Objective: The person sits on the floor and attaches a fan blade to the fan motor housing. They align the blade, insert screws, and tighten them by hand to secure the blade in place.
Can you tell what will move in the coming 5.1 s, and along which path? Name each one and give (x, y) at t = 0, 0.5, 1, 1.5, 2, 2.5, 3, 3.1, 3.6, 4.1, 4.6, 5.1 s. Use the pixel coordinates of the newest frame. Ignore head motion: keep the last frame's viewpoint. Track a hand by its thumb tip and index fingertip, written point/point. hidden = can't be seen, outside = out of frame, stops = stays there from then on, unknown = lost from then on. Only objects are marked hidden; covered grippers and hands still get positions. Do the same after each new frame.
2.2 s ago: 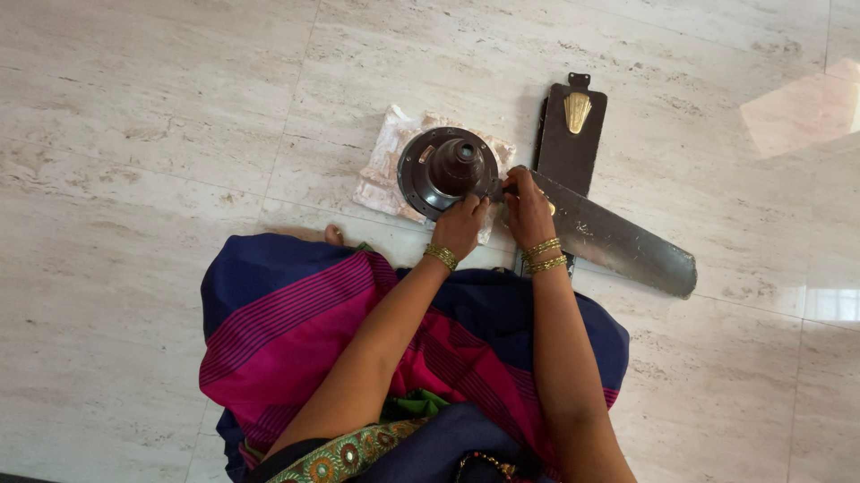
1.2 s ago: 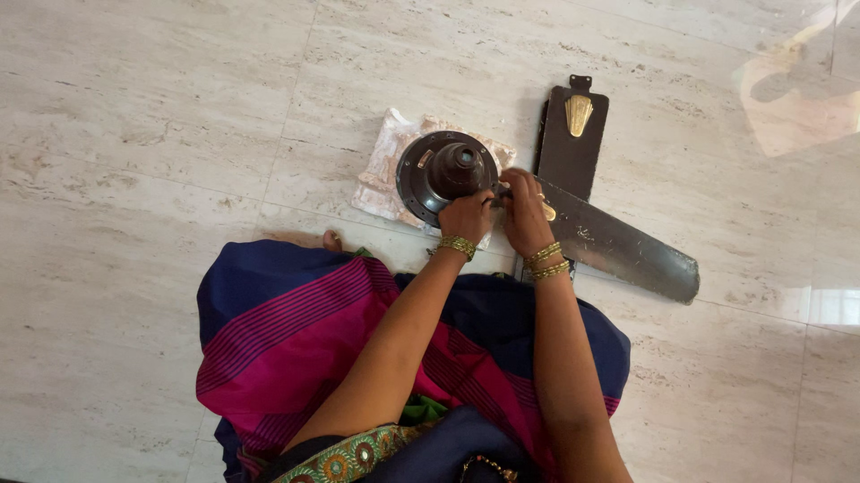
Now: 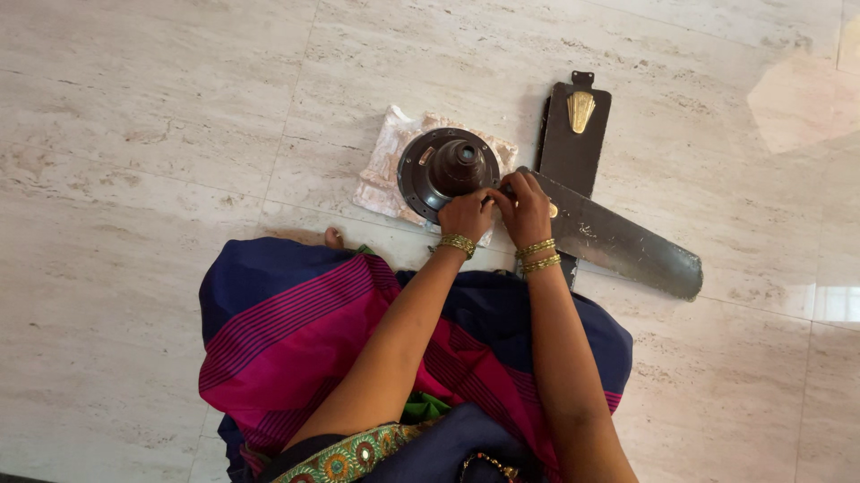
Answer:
right hand: (489, 189)/(505, 185) (501, 196)/(504, 176) (501, 187)/(520, 184) (498, 190)/(514, 175) (501, 190)/(516, 183) (495, 188)/(518, 185) (501, 195)/(511, 185) (498, 195)/(516, 188) (508, 196)/(507, 179) (500, 189)/(528, 197) (512, 200)/(510, 187) (503, 183)/(526, 197)

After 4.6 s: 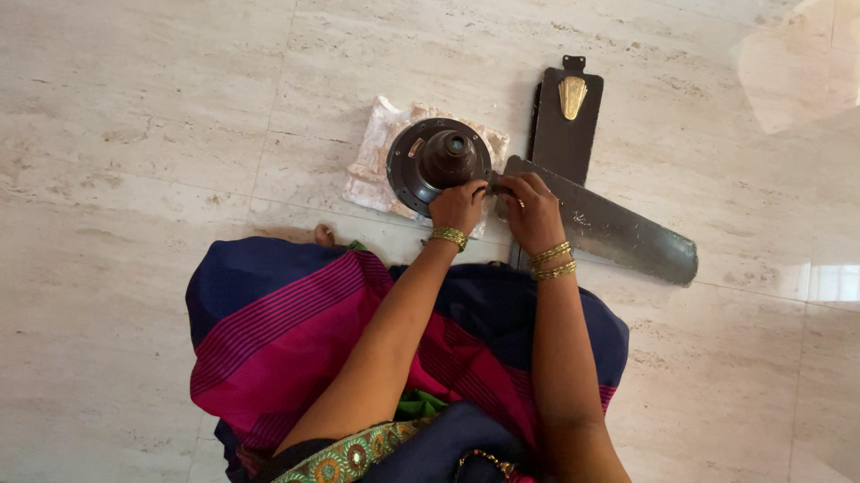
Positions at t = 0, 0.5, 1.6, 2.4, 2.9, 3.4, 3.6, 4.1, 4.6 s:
black-handled screwdriver: (499, 189) (509, 186) (498, 185) (526, 180) (525, 184) (503, 193) (498, 192) (489, 190) (488, 191)
left hand: (485, 192)/(484, 183) (486, 196)/(486, 184) (485, 198)/(486, 180) (487, 196)/(485, 182) (481, 192)/(482, 192) (443, 223)/(445, 200) (425, 248)/(408, 201) (427, 238)/(383, 191) (421, 223)/(396, 196)
right hand: (505, 192)/(502, 180) (495, 175)/(518, 189) (504, 184)/(502, 178) (537, 186)/(540, 177) (535, 190)/(539, 177) (511, 196)/(503, 184) (504, 194)/(500, 183) (501, 193)/(496, 181) (491, 188)/(491, 182)

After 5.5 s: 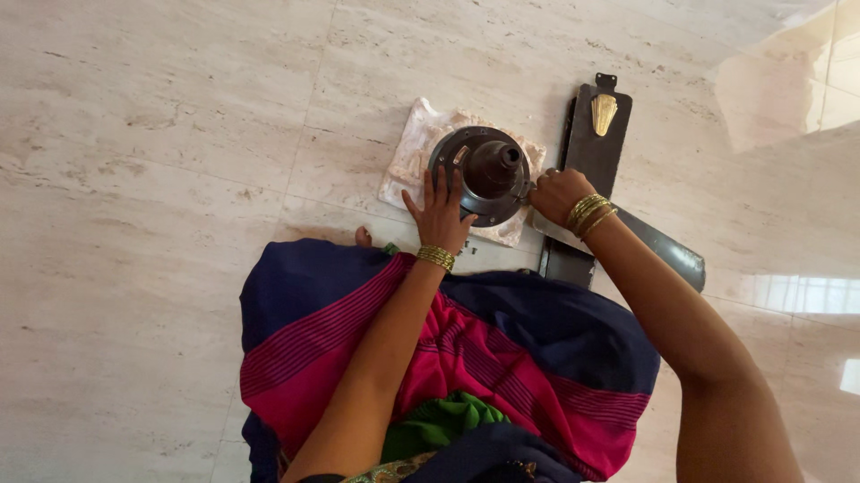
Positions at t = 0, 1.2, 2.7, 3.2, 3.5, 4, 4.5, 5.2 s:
black-handled screwdriver: (529, 195) (533, 196) (536, 189) hidden hidden hidden (548, 198) (554, 201)
right hand: (540, 198)/(549, 202) (536, 192)/(546, 195) (544, 199)/(549, 198) (535, 198)/(545, 202) (532, 198)/(543, 201) (531, 191)/(534, 194) (559, 208)/(555, 203) (558, 209)/(559, 204)

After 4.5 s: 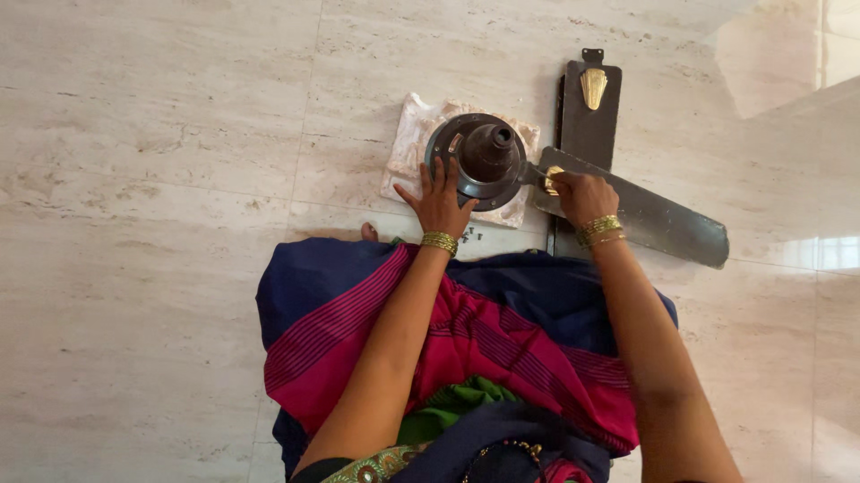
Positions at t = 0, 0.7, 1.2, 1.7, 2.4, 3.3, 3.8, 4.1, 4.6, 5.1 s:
black-handled screwdriver: (546, 176) (552, 178) (533, 168) (530, 175) (558, 164) (550, 178) (550, 179) (546, 179) (533, 168) (529, 167)
right hand: (557, 184)/(553, 180) (557, 186)/(558, 180) (530, 177)/(534, 176) (524, 178)/(530, 173) (558, 175)/(561, 160) (550, 181)/(554, 171) (553, 176)/(554, 170) (549, 177)/(548, 171) (536, 179)/(537, 179) (540, 177)/(542, 181)

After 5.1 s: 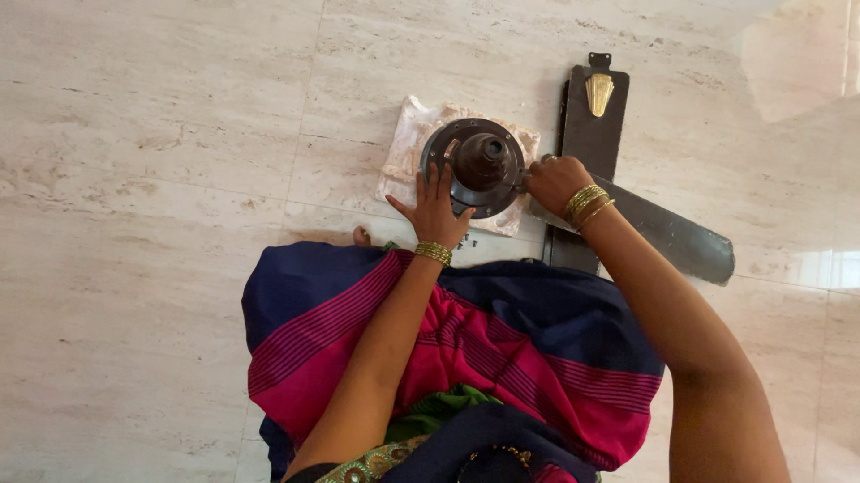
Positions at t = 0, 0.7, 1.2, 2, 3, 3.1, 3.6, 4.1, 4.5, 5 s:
black-handled screwdriver: (525, 174) hidden hidden (586, 187) (597, 183) (594, 182) (589, 185) (588, 189) (587, 187) (595, 187)
left hand: (473, 214)/(446, 165) (475, 212)/(447, 164) (477, 211)/(451, 163) (484, 241)/(479, 229) (531, 167)/(535, 164) (533, 161)/(532, 163) (527, 153)/(521, 159) (530, 147)/(522, 154) (531, 148)/(524, 152) (525, 200)/(521, 154)
right hand: (536, 185)/(538, 189) (533, 182)/(538, 189) (529, 184)/(531, 186) (589, 197)/(586, 192) (597, 195)/(594, 187) (596, 194)/(593, 187) (590, 196)/(589, 189) (588, 197)/(590, 189) (587, 198)/(589, 191) (594, 196)/(597, 187)

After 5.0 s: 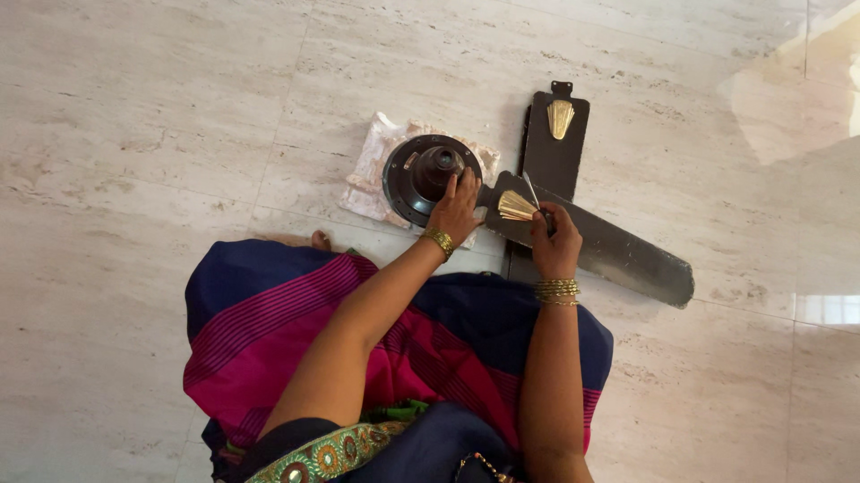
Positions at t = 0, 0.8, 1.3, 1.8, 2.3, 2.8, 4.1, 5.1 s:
black-handled screwdriver: (539, 205) (531, 204) (524, 194) (508, 175) (500, 176) (497, 176) (541, 185) (528, 166)
left hand: (482, 221)/(477, 177) (479, 226)/(480, 177) (472, 232)/(476, 193) (469, 233)/(477, 197) (470, 233)/(478, 198) (471, 234)/(478, 199) (468, 234)/(474, 199) (465, 234)/(469, 199)
right hand: (537, 213)/(541, 205) (532, 215)/(537, 206) (527, 200)/(535, 193) (508, 173)/(519, 176) (500, 175)/(508, 171) (496, 177)/(502, 169) (494, 159)/(496, 161) (487, 153)/(492, 159)

